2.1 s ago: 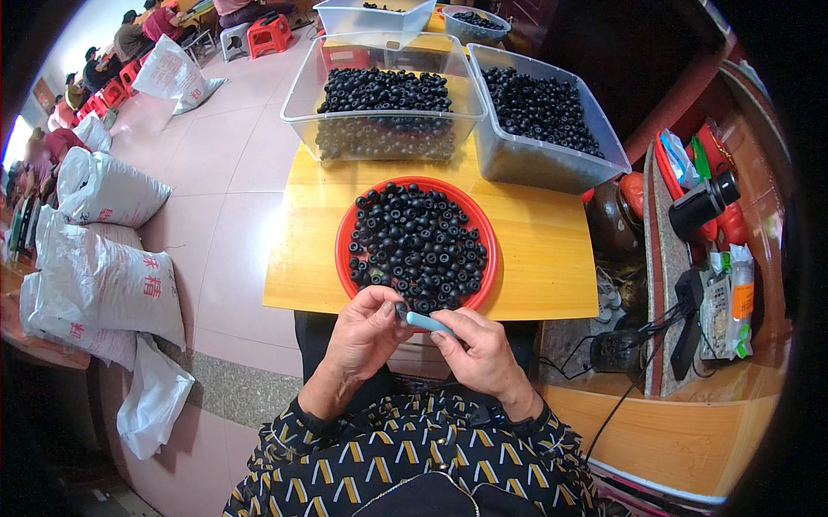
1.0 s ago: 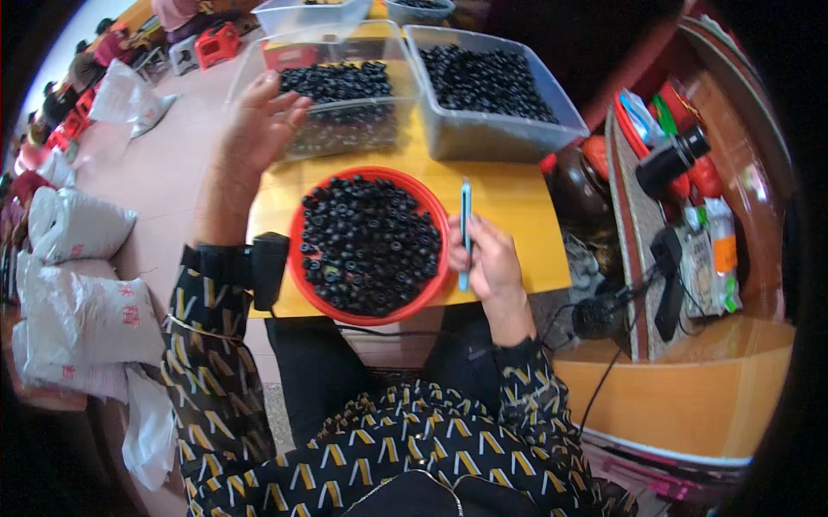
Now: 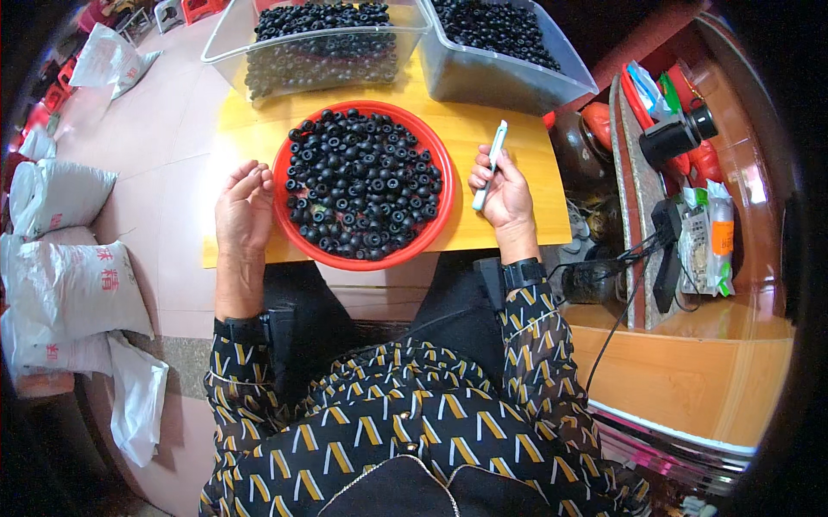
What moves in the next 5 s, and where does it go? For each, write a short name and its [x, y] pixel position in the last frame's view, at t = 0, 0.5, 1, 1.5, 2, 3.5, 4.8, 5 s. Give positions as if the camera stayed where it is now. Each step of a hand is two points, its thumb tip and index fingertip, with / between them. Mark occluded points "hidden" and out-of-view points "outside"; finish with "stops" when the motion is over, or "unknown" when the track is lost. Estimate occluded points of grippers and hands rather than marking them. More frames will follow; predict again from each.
light blue craft knife: [490, 165] [493, 164] [494, 164] [480, 164] [477, 167] [382, 218] [374, 239] [368, 237]
small black plastic bead: hidden hidden hidden hidden [304, 201] [340, 237] [338, 229] [334, 230]
left hand: [256, 170]/[252, 162] [264, 169]/[261, 161] [268, 169]/[265, 161] [295, 218]/[295, 202] [304, 209]/[300, 192] [350, 247]/[341, 227] [322, 231]/[331, 214] [317, 233]/[328, 220]
right hand: [505, 149]/[486, 149] [505, 150]/[486, 148] [507, 150]/[487, 148] [492, 149]/[474, 148] [488, 153]/[472, 152] [376, 236]/[369, 232] [390, 254]/[386, 227] [388, 248]/[382, 224]

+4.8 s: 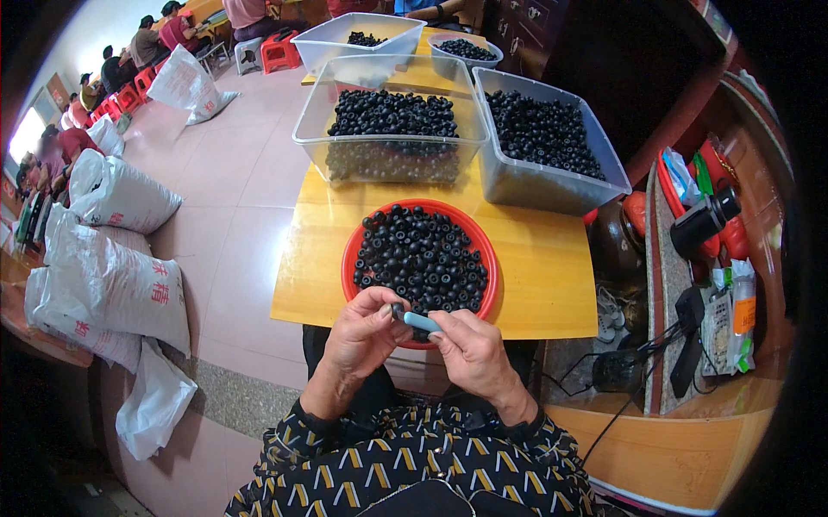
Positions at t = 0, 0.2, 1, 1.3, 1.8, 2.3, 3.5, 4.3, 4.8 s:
light blue craft knife: [424, 323] [420, 321] [438, 305] [447, 298] [540, 294] stops
small black plastic bead: [397, 311] [394, 312] [419, 325] [425, 322] [368, 84] hidden hidden hidden hidden
left hand: [385, 311]/[394, 299] [380, 312]/[390, 303] [411, 328]/[417, 312] [411, 325]/[422, 315] [359, 84]/[363, 81] [345, 54]/[367, 46] [348, 204]/[392, 168] [161, 262]/[199, 215] [353, 286]/[356, 276]
right hand: [436, 337]/[436, 315] [435, 332]/[433, 313] [424, 320]/[423, 316] [437, 315]/[432, 315] [542, 278]/[535, 284] [533, 283]/[528, 288] [522, 279]/[518, 287] [528, 279]/[525, 283] [530, 282]/[526, 287]

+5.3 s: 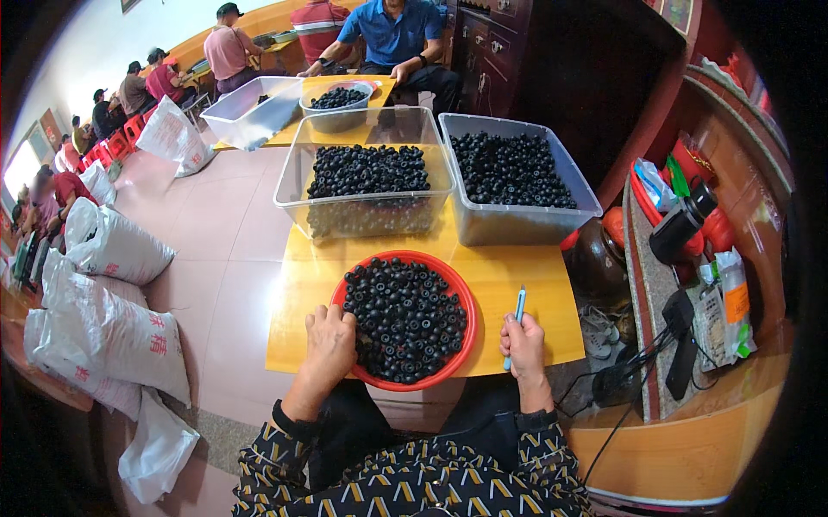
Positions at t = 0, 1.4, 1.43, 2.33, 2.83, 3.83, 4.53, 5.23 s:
light blue craft knife: [515, 324] [435, 355] [434, 356] [416, 375] [416, 375] [427, 360] [419, 372] [413, 375]
small black plastic bead: hidden [392, 365] [393, 369] [390, 365] [393, 368] [410, 377] [388, 364] [390, 369]
left hand: [345, 336]/[348, 328] [379, 372]/[395, 357] [382, 373]/[397, 358] [379, 366]/[386, 356] [380, 369]/[386, 358] [396, 378]/[402, 366] [375, 360]/[384, 353] [375, 363]/[383, 360]
right hand: [510, 316]/[508, 324] [445, 369]/[440, 355] [439, 370]/[435, 357] [430, 387]/[426, 364] [432, 387]/[427, 363] [418, 374]/[411, 366] [428, 386]/[425, 363] [426, 387]/[422, 363]

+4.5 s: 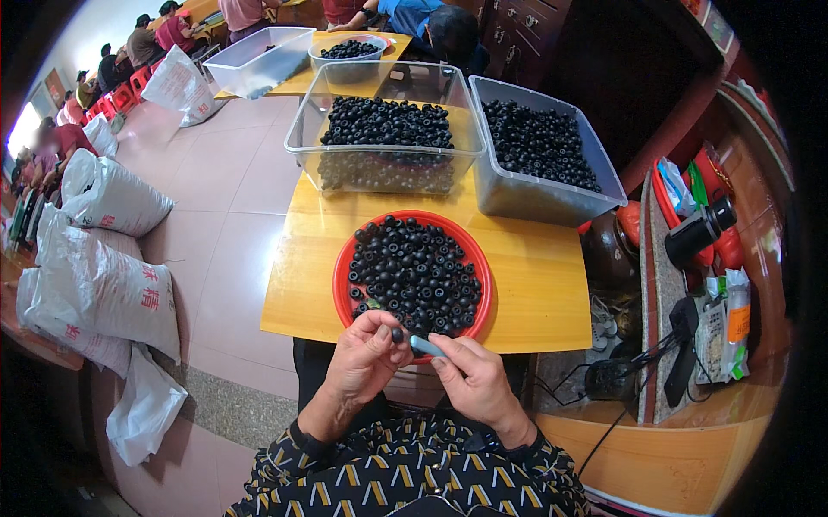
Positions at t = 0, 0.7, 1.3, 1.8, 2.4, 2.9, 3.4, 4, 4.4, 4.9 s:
light blue craft knife: [430, 346] [423, 348] [436, 326] [442, 331] [485, 315] [444, 336] [443, 341] [442, 346] [452, 314] [451, 335]
small black plastic bead: [397, 335] [398, 341] [410, 346] [428, 351] [419, 231] [421, 319] [420, 327] [418, 336] [425, 360] [426, 343]
left hand: [383, 330]/[394, 322] [383, 333]/[392, 330] [395, 342]/[406, 339] [415, 340]/[422, 338] [404, 221]/[413, 224] [406, 308]/[417, 310] [404, 314]/[418, 317] [404, 322]/[416, 326] [410, 345]/[421, 346] [416, 346]/[426, 330]
right hand: [437, 362]/[436, 337] [435, 363]/[434, 337] [439, 339]/[437, 322] [438, 347]/[430, 337] [487, 326]/[482, 314] [451, 351]/[457, 323] unknown

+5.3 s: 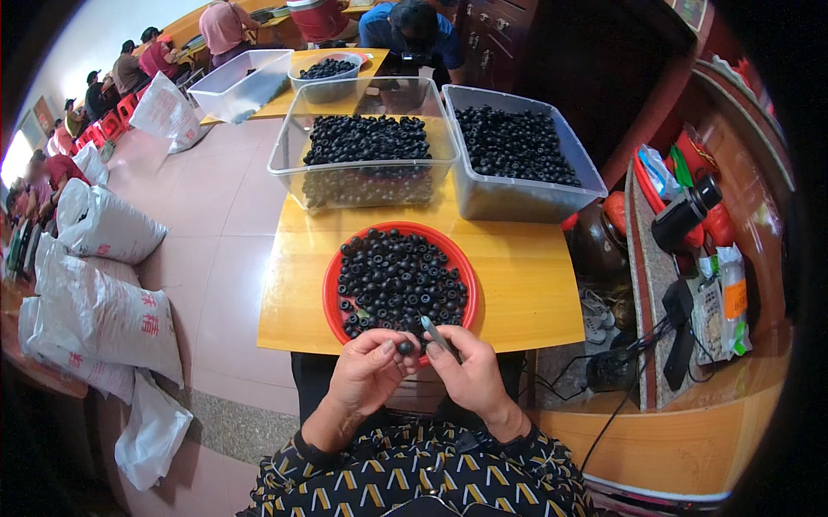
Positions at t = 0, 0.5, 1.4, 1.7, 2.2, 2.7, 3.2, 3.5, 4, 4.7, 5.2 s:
light blue craft knife: [436, 336] [422, 354] [530, 313] [575, 310] [566, 302] [569, 314] [563, 315] [549, 311] [572, 333] [453, 347] [444, 356]
yellow wooden table: [495, 268] [495, 268] [495, 268] [492, 271] [493, 277] [497, 286] [492, 295] [488, 299] [503, 302] stops
left hand: [388, 349]/[399, 335] [386, 346]/[389, 333] [340, 182]/[340, 170] [273, 293]/[259, 282] [275, 288]/[267, 286] [271, 299]/[253, 283] [256, 297]/[243, 276] [313, 303]/[299, 286] [325, 337]/[314, 316] [394, 352]/[409, 338] [403, 348]/[404, 333]
right hand: [429, 348]/[428, 341] [433, 365]/[435, 342] [518, 316]/[519, 314] [580, 310]/[584, 306] [569, 312]/[570, 314] [574, 325]/[575, 327] [570, 324]/[569, 328] [564, 327]/[573, 321] [577, 335]/[582, 316] [452, 367]/[464, 336] [449, 369]/[453, 348]

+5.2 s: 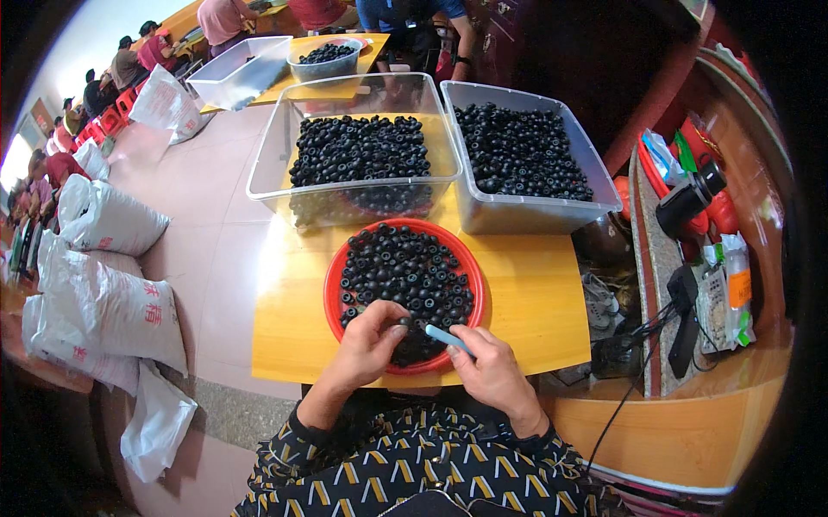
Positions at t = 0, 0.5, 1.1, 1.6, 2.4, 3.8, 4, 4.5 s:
light blue craft knife: [446, 337] [436, 331] [427, 342] [424, 344] [438, 331] [466, 335] [459, 338] [451, 320]
small black plastic bead: [406, 323] [412, 348] [395, 332] [398, 336] [415, 350] hidden hidden hidden
left hand: [404, 330]/[405, 314] [406, 346]/[416, 332] [385, 332]/[393, 320] [388, 337]/[396, 325] [403, 349]/[409, 339] [372, 300]/[364, 291] [373, 300]/[366, 293] [426, 337]/[433, 323]
right hand: [451, 351]/[455, 330] [417, 347]/[420, 333] [440, 355]/[437, 328] [441, 355]/[436, 330] [422, 344]/[419, 340] [458, 348]/[454, 347] [451, 351]/[446, 348] [437, 336]/[435, 334]

